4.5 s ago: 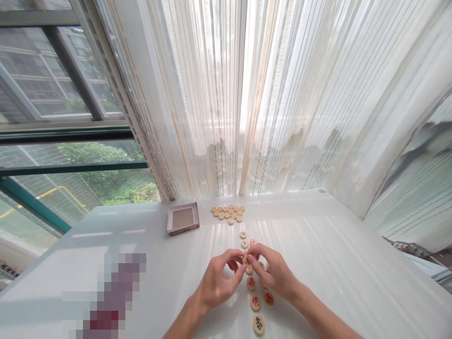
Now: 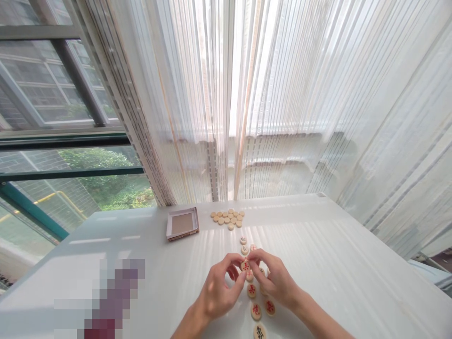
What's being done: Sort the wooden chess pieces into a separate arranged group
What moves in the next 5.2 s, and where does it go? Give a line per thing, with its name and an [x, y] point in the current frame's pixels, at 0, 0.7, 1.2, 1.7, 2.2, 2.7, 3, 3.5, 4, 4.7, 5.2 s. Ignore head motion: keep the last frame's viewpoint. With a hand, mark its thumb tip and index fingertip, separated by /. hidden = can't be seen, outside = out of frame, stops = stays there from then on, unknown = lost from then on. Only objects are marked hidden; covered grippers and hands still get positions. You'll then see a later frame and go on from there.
round wooden chess piece with red character: [245, 266] [245, 267] [244, 264] [244, 267] [243, 265] [244, 264] [245, 268] [243, 263] [245, 264] [244, 263] [234, 258]
left hand: [246, 273]/[247, 263] [245, 264]/[244, 265] [246, 272]/[247, 260] [243, 263]/[245, 265] [245, 266]/[242, 264] [246, 269]/[246, 260] [247, 274]/[249, 264] [244, 266]/[244, 264] [245, 270]/[246, 259] [245, 267]/[244, 264] [233, 253]/[233, 252]
right hand: [252, 262]/[248, 265] [248, 275]/[245, 270] [251, 268]/[246, 266] [249, 275]/[246, 266] [248, 274]/[244, 269] [250, 271]/[246, 266] [250, 265]/[247, 268] [249, 274]/[245, 268] [250, 269]/[245, 265] [250, 275]/[245, 269] [256, 261]/[250, 254]

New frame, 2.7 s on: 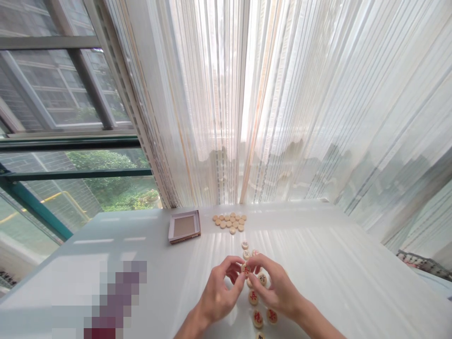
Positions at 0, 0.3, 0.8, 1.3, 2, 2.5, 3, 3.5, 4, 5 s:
round wooden chess piece with red character: [245, 268] [247, 272] [244, 268] [246, 269] [245, 268] [236, 262] [238, 261] [245, 267] [245, 268] [247, 270]
left hand: [247, 274]/[248, 265] [249, 279]/[250, 269] [246, 271]/[245, 269] [247, 275]/[247, 264] [246, 271]/[246, 269] [235, 257]/[234, 256] [238, 261]/[238, 255] [249, 275]/[249, 263] [246, 272]/[248, 262] [249, 280]/[250, 268]
right hand: [251, 276]/[248, 270] [251, 270]/[249, 273] [250, 279]/[246, 273] [252, 274]/[247, 269] [251, 280]/[247, 274] [257, 266]/[252, 258] [257, 265]/[251, 260] [251, 273]/[251, 272] [251, 275]/[248, 270] [252, 270]/[251, 272]

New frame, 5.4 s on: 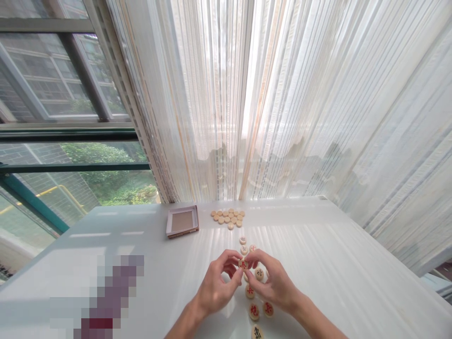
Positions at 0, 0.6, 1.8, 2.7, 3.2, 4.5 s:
round wooden chess piece with red character: [244, 264] [243, 264] hidden [234, 263] stops
left hand: [244, 269]/[244, 262] [243, 267]/[245, 262] [234, 251]/[233, 253] [236, 258]/[238, 256] stops
right hand: [250, 272]/[246, 266] [250, 272]/[245, 266] [269, 234]/[266, 234] stops

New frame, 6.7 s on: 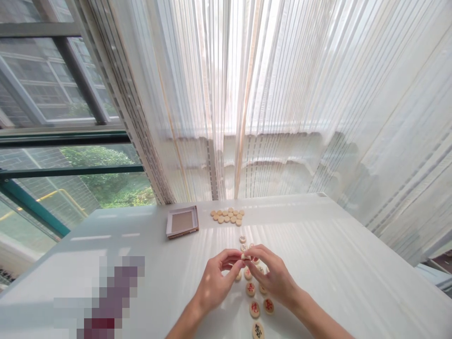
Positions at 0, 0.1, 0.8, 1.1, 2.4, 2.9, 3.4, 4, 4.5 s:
round wooden chess piece with red character: [245, 259] [245, 259] [244, 262] [246, 261] [248, 262] [246, 265] [243, 264] [242, 268] [243, 264]
left hand: [243, 261]/[246, 256] [243, 261]/[246, 256] [242, 261]/[246, 258] [243, 263]/[245, 258] [249, 268]/[251, 258] [247, 273]/[250, 264] [245, 271]/[245, 263] [241, 262]/[243, 264] [242, 265]/[239, 264]
right hand: [250, 263]/[244, 259] [249, 263]/[244, 259] [247, 268]/[244, 261] [248, 268]/[245, 260] [254, 258]/[249, 260] [249, 264]/[249, 266] [250, 271]/[245, 261] stops

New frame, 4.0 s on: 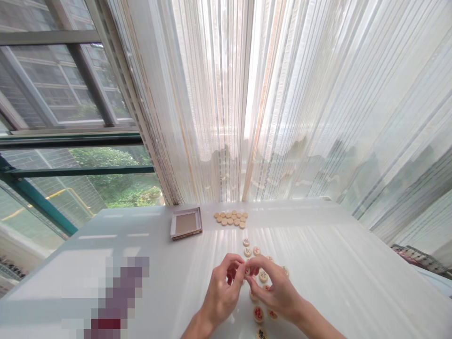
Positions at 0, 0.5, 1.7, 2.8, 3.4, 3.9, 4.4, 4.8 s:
left hand: [245, 264]/[247, 266] [246, 267]/[243, 266] [248, 273]/[248, 263] [249, 273]/[248, 263] [248, 272]/[248, 262] [246, 266]/[242, 267] [245, 269]/[244, 261] [250, 277]/[250, 268]

